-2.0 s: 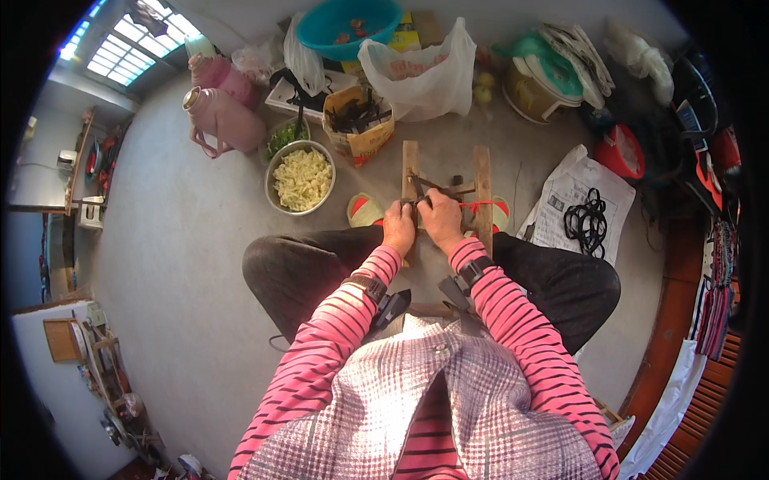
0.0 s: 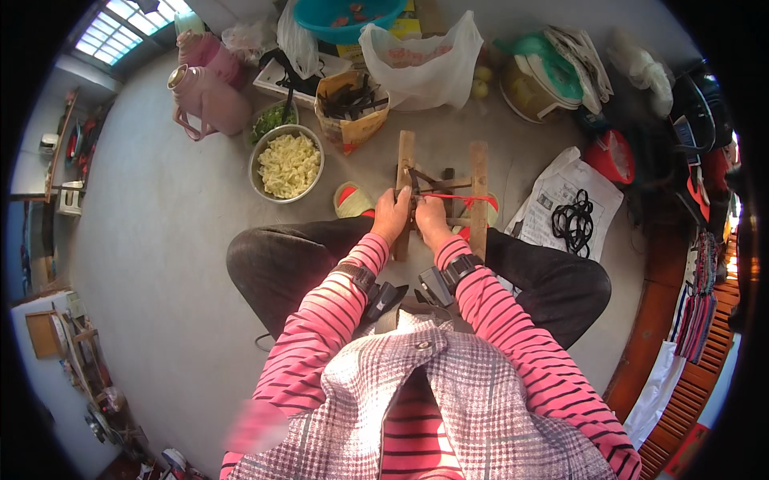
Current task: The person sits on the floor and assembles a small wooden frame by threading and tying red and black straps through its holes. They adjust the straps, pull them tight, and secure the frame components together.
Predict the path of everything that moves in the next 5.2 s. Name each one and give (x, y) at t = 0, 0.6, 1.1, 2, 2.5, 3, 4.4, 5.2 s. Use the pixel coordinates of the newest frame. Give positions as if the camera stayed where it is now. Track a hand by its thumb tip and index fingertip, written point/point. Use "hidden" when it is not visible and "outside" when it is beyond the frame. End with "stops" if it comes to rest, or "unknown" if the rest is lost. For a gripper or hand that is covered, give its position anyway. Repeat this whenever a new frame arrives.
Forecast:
wooden folding stool frame: (442, 192) (442, 192) (440, 192) (439, 194) (440, 195) (439, 194) (434, 175) (434, 179)
red strap: (458, 197) (458, 197) (452, 194) (441, 198) (441, 198) (441, 198) (424, 221) (425, 226)
left hand: (408, 187)/(401, 198) (408, 196)/(396, 201) (411, 182)/(393, 188) (413, 166)/(393, 169) (411, 163)/(392, 166) (411, 162)/(391, 168) (374, 206)/(388, 202) (425, 115)/(415, 108)
right hand: (417, 195)/(413, 201) (413, 196)/(411, 199) (450, 196)/(456, 202) (465, 169)/(483, 169) (465, 167)/(482, 169) (466, 168)/(482, 171) (466, 230)/(466, 222) (481, 123)/(477, 131)

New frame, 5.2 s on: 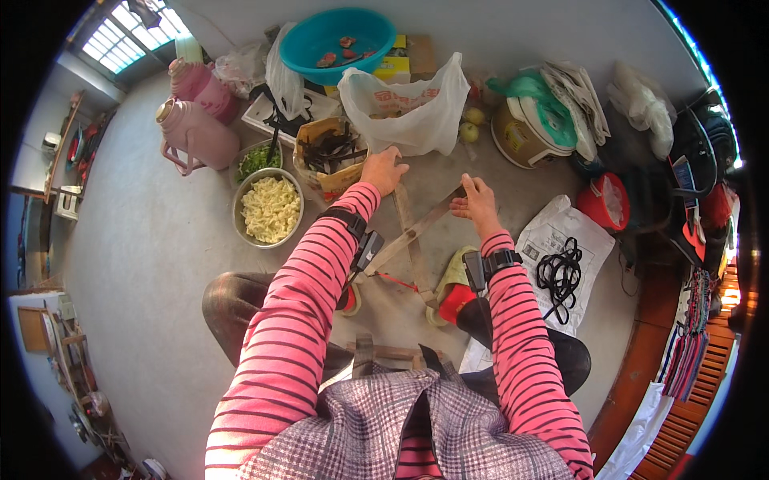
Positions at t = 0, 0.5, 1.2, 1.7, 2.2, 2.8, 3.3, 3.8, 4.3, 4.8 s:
wooden folding stool frame: (411, 235) (412, 260) (415, 244) stops
red strap: (400, 282) (405, 284) (410, 270) (414, 262) (411, 257) stops
left hand: (406, 167)/(396, 158) (386, 234)/(375, 221) (375, 276)/(363, 259) (381, 257)/(368, 265) (381, 257)/(368, 264) (383, 260)/(364, 262) (380, 258)/(362, 259) (381, 252)/(364, 256) (382, 209)/(367, 214) (369, 209)/(364, 217)
right hand: (463, 177)/(461, 183) (456, 232)/(458, 220) (444, 287)/(458, 259) (432, 277)/(447, 279) (440, 272)/(456, 271) (438, 264)/(458, 268) (436, 265)/(454, 271) (438, 263)/(455, 268) (440, 235)/(461, 240) (442, 234)/(460, 237)

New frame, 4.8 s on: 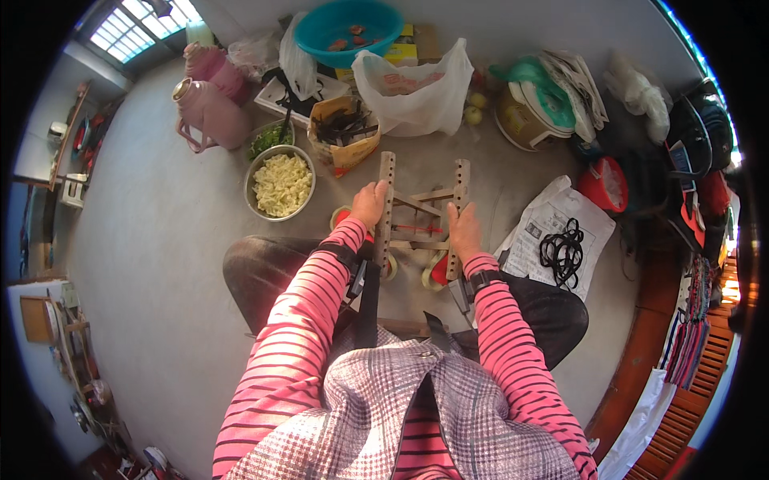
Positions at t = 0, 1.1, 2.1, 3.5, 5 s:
left hand: (380, 180)/(374, 189) (387, 220)/(376, 227) (385, 259)/(383, 247) (389, 260)/(379, 253) (378, 259)/(377, 257)
right hand: (448, 206)/(466, 211) (456, 232)/(466, 240) (443, 264)/(456, 255) (448, 255)/(455, 257) (524, 239)/(523, 243)

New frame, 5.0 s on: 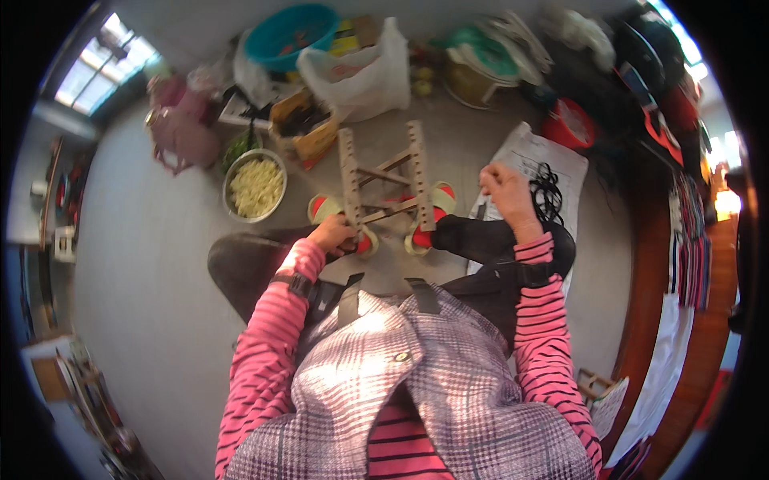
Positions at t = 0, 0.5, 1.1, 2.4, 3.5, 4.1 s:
wooden folding stool frame: (387, 182) (379, 184) (369, 181) (369, 179) (358, 172) (378, 180)
long black strap: (546, 194) (546, 194) (533, 206) (548, 210) (539, 206) (548, 198)
left hand: (356, 232)/(355, 232) (333, 199)/(332, 208) (331, 208)/(330, 214) (332, 213)/(327, 216) (332, 221)/(328, 225) (340, 197)/(332, 197)
right hand: (485, 175)/(487, 180) (559, 260)/(555, 265) (489, 264)/(493, 252) (611, 230)/(609, 226) (510, 265)/(509, 269) (594, 215)/(590, 215)

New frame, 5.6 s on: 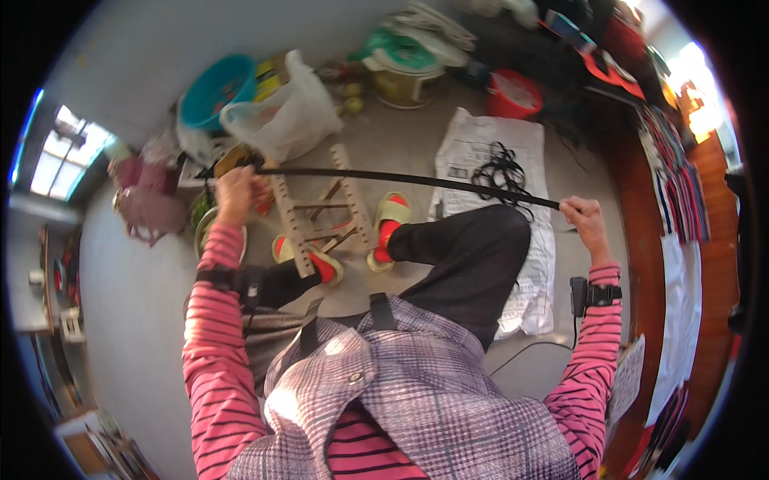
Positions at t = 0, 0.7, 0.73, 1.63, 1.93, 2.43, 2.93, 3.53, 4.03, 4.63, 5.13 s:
long black strap: (500, 180) (513, 180) (512, 178) (501, 175) (500, 174) (500, 174) (501, 155) (342, 241) (327, 261) (333, 261) (339, 255)
thin metal wire: hidden hidden hidden (410, 182) (408, 181) (404, 180) (429, 158) (425, 174) (388, 188) (341, 185) (318, 207)
left hand: (248, 165)/(255, 180) (198, 171)/(200, 178) (199, 172)/(201, 179) (255, 247)/(250, 247) (259, 240)/(254, 237) (262, 235)/(258, 230) (301, 175)/(299, 171) (309, 123)/(331, 121) (254, 190)/(269, 196) (288, 247)/(303, 259) (312, 255)/(325, 269)
right hand: (561, 207)/(562, 212) (574, 266)/(575, 271) (567, 266)/(568, 271) (418, 218)/(419, 214) (416, 217)/(417, 213) (413, 213)/(414, 215) (431, 169)/(438, 164) (429, 179)/(431, 175) (396, 185)/(391, 185) (331, 186)/(325, 190) (309, 200)/(304, 206)

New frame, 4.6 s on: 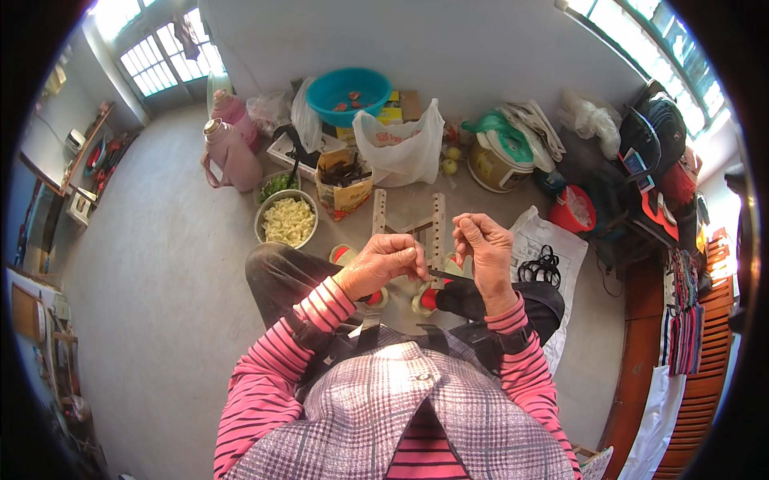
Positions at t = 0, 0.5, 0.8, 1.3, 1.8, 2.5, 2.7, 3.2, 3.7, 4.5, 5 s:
thin metal wire: (460, 224) (435, 233) (432, 234) (431, 233) (461, 213) (458, 227) (445, 231) (444, 245) (442, 253) (438, 240) (437, 247)
left hand: (414, 248)/(419, 264) (424, 264)/(425, 281) (426, 267)/(426, 284) (425, 260)/(424, 277) (433, 249)/(439, 261) (448, 251)/(445, 262) (439, 248)/(435, 260) (435, 255)/(428, 268) (434, 255)/(428, 269) (437, 250)/(432, 268) (440, 259)/(430, 266)
right hand: (467, 221)/(457, 221) (445, 222)/(436, 225) (441, 225)/(432, 226) (442, 222)/(432, 225) (458, 213)/(450, 220) (462, 215)/(454, 219) (461, 213)/(455, 213) (456, 249)/(452, 238) (451, 250)/(451, 239) (451, 229)/(437, 226) (449, 230)/(440, 239)

